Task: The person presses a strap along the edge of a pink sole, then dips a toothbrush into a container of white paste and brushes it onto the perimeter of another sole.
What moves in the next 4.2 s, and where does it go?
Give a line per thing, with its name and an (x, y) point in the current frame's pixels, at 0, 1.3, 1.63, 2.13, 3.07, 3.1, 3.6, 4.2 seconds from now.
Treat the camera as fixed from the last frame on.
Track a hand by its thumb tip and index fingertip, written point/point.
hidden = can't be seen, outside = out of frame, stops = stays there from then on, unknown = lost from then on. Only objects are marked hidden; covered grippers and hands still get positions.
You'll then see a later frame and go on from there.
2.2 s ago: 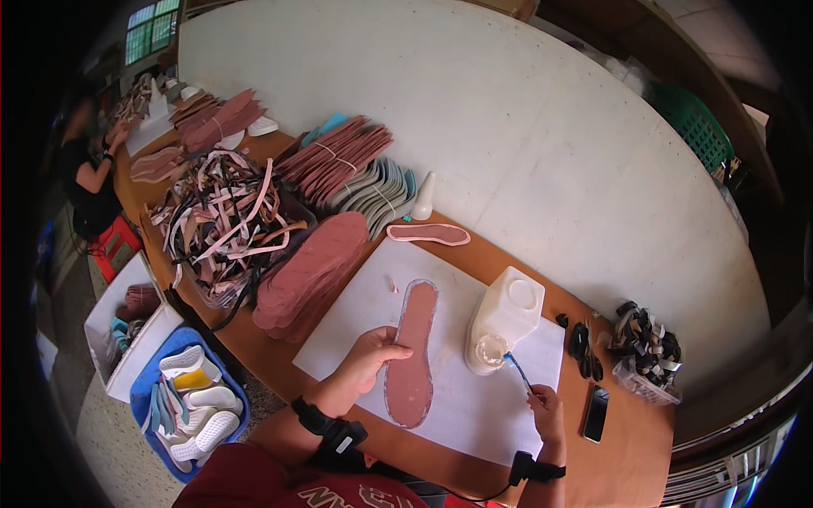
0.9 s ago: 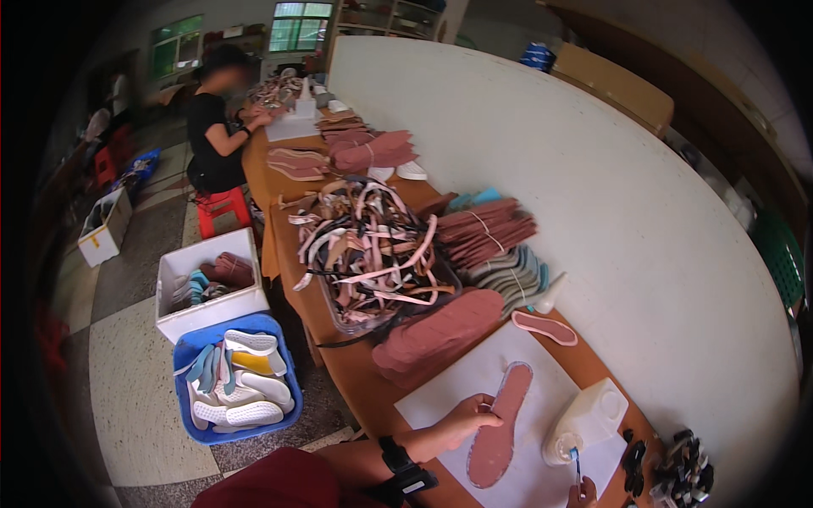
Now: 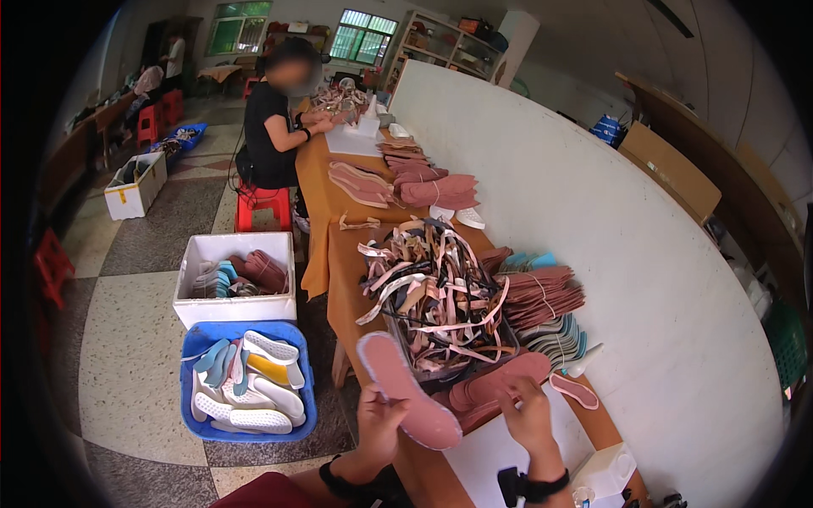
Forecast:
pink insole: (406, 394) (440, 393) (460, 398) (537, 483) (535, 496) (535, 496) (533, 492) (523, 472)
pink edging strap: hidden (675, 302) hidden outside outside outside outside outside
left hand: (411, 405)/(395, 387) (438, 402)/(432, 380) (458, 408)/(456, 383) (531, 487)/(543, 476) (530, 500)/(549, 477) (530, 499)/(549, 476) (533, 494)/(546, 471) (519, 473)/(523, 452)
right hand: (501, 394)/(507, 382) (692, 342)/(707, 313) unknown

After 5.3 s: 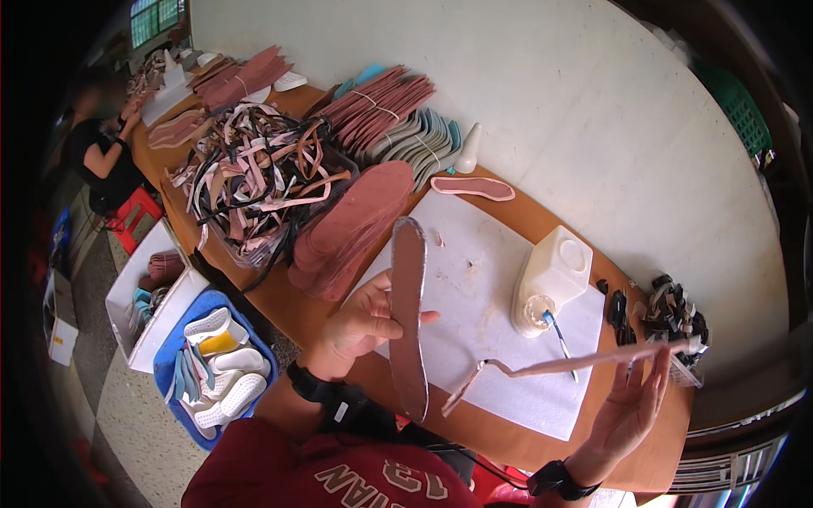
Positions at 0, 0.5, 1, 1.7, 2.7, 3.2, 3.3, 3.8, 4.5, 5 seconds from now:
pink insole: (408, 317) (414, 307) (411, 316) (440, 319) stops
pink edging strap: (565, 364) (514, 440) (534, 447) (531, 435) (528, 431) (532, 434) (533, 434) (536, 435) (539, 437) (543, 438)
left hand: (397, 339)/(414, 281) (404, 315)/(408, 277) (406, 320)/(401, 293) (436, 331)/(427, 309) (437, 329)/(427, 311) (436, 331)/(426, 314) (438, 329)/(428, 312) (438, 332)/(429, 316) (435, 333)/(428, 315) (436, 330)/(427, 305)
right hand: (658, 383)/(667, 349) (583, 424)/(590, 420) (468, 372)/(471, 369) (470, 344)/(467, 328) (463, 348)/(459, 330) (466, 341)/(457, 335) (468, 341)/(459, 335) (466, 340)/(456, 337) (457, 344)/(456, 337) (457, 345)/(456, 341)

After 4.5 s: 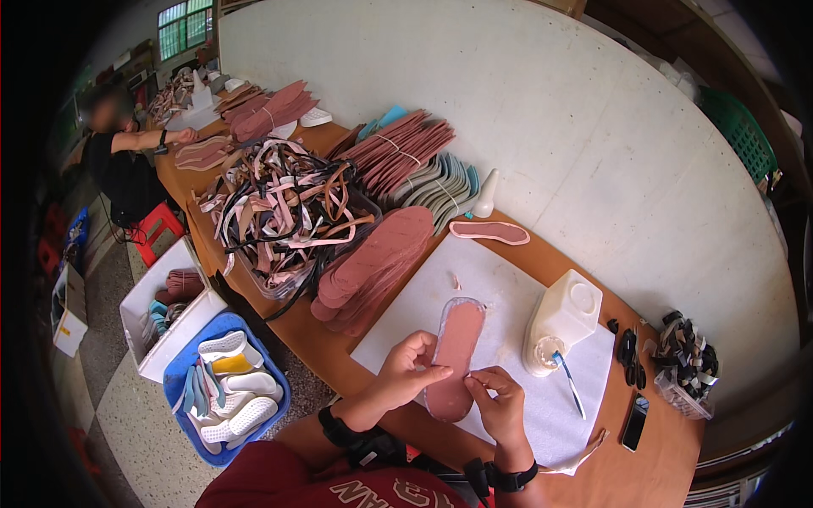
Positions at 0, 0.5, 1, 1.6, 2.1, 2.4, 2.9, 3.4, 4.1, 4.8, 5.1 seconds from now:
pink insole: (453, 358) (454, 357) (453, 354) (453, 354) (436, 360) (445, 370) (440, 369) (440, 365) (444, 359) stops
pink edging strap: (544, 470) (547, 471) (550, 469) (544, 468) (556, 471) (563, 468) (518, 437) (519, 437) (519, 434) (544, 450) (550, 437)
left hand: (449, 370)/(443, 353) (450, 367)/(442, 344) (452, 364)/(439, 335) (448, 364)/(427, 329) (467, 378)/(501, 365) (467, 376)/(488, 365) (451, 373)/(452, 374) (447, 370)/(449, 371) (445, 362)/(455, 364) stops
right hand: (469, 382)/(468, 374) (469, 382)/(469, 378) (481, 378)/(478, 376) (469, 383)/(471, 384) (470, 387)/(478, 382) (495, 383)/(495, 378) (500, 397)/(505, 397) (498, 397)/(501, 397) (505, 394)/(505, 390) (501, 401)/(498, 396) (504, 394)/(506, 388)

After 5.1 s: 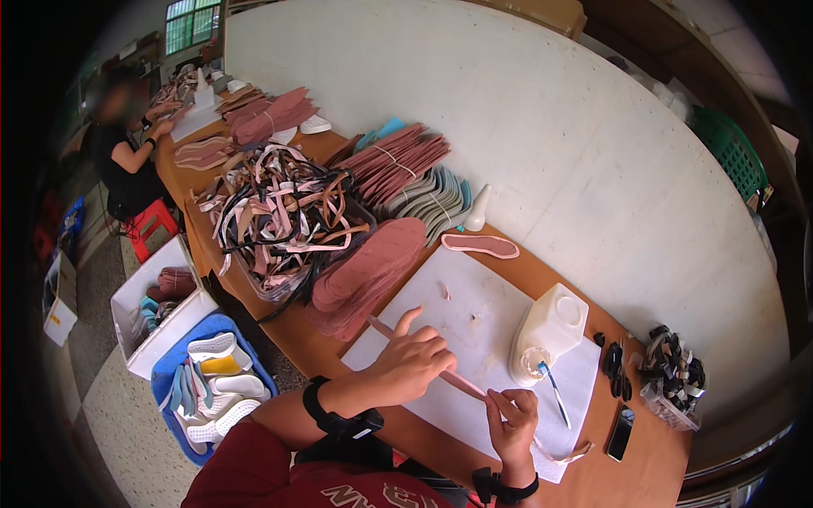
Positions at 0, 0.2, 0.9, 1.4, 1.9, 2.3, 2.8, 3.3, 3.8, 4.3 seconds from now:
pink insole: (434, 366) (434, 367) (429, 371) (428, 375) (434, 363) (442, 374) (446, 378) (438, 361) (450, 360) (466, 352)
pink edging strap: (535, 443) (535, 443) (527, 435) (535, 455) (508, 417) (501, 417) (502, 423) (516, 409) (497, 400) (487, 395)
left hand: (433, 366)/(444, 369) (437, 368)/(444, 371) (439, 370)/(448, 371) (462, 385)/(465, 386) (458, 368)/(459, 368) (456, 372)/(459, 368) (458, 376)/(465, 370) (467, 364)/(468, 357) (474, 356)/(471, 352) (484, 340)/(477, 336)
right hand: (490, 401)/(492, 395) (488, 399)/(490, 393) (473, 393)/(476, 390) (476, 393)/(480, 391) (501, 397)/(498, 397) (505, 393)/(501, 398) (520, 386)/(518, 391) (534, 386)/(532, 395) (514, 381)/(514, 391) (510, 367)/(506, 371)

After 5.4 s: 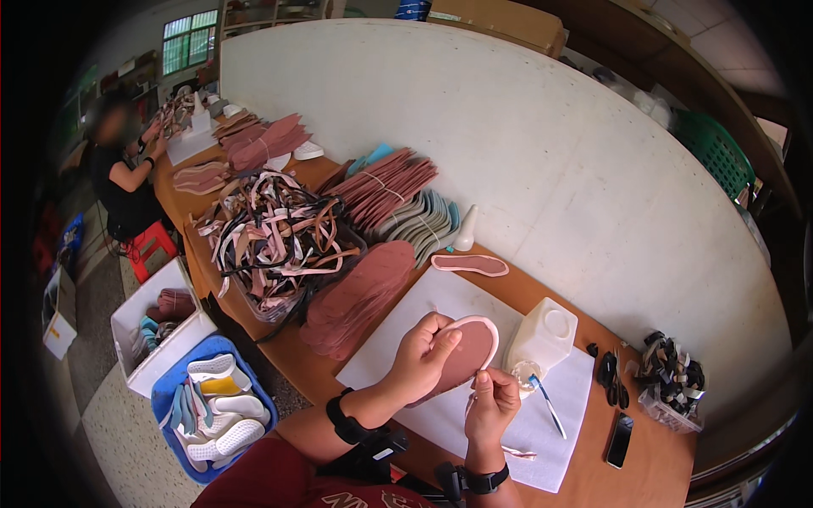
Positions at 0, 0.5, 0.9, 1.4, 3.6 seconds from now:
pink insole: (455, 359) (451, 356) (452, 362) (457, 365) (428, 377)
pink edging strap: (474, 391) (472, 387) (472, 385) (473, 379) (444, 404)
left hand: (457, 334)/(459, 336) (451, 333)/(450, 336) (452, 334)/(454, 339) (463, 332)/(460, 335) (438, 341)/(437, 347)

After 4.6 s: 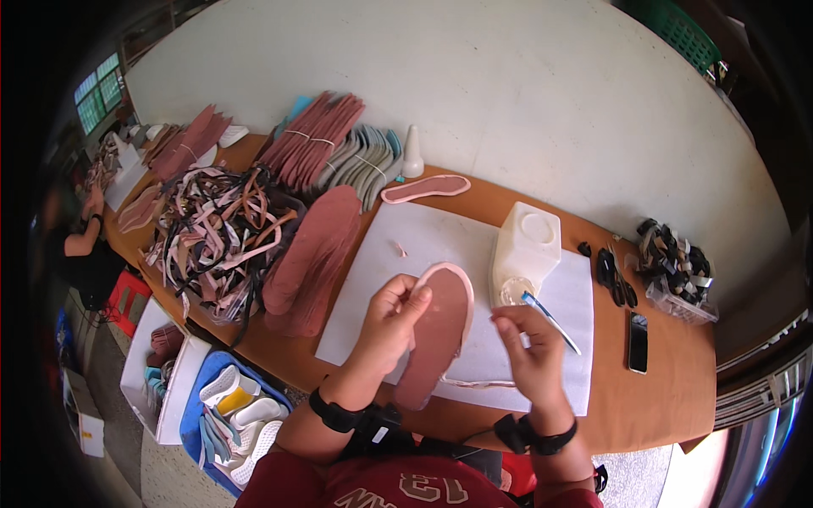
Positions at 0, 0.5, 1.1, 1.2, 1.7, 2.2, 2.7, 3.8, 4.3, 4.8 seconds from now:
pink insole: (436, 335) (443, 334) (441, 324) (435, 326) (434, 327) (434, 318) (445, 328) (435, 357) (437, 361) (432, 364)
pink edging strap: (451, 366) (470, 340) (468, 330) (465, 333) (462, 333) (457, 328) (471, 329) (455, 350) stops
left hand: (431, 290)/(429, 299) (436, 289)/(439, 296) (446, 297)/(442, 277) (442, 295)/(438, 275) (438, 294)/(438, 281) (432, 287)/(428, 272) (452, 301)/(450, 282) (447, 355)/(454, 333) (431, 354)/(442, 338) (428, 353)/(439, 338)
right hand: (508, 322)/(507, 315) (475, 324)/(474, 327) (474, 330)/(469, 321) (471, 335)/(466, 325) (476, 348)/(470, 342) (463, 350)/(460, 342) (473, 317)/(471, 320) (463, 356)/(466, 352) (515, 350)/(499, 357) (525, 354)/(526, 351)

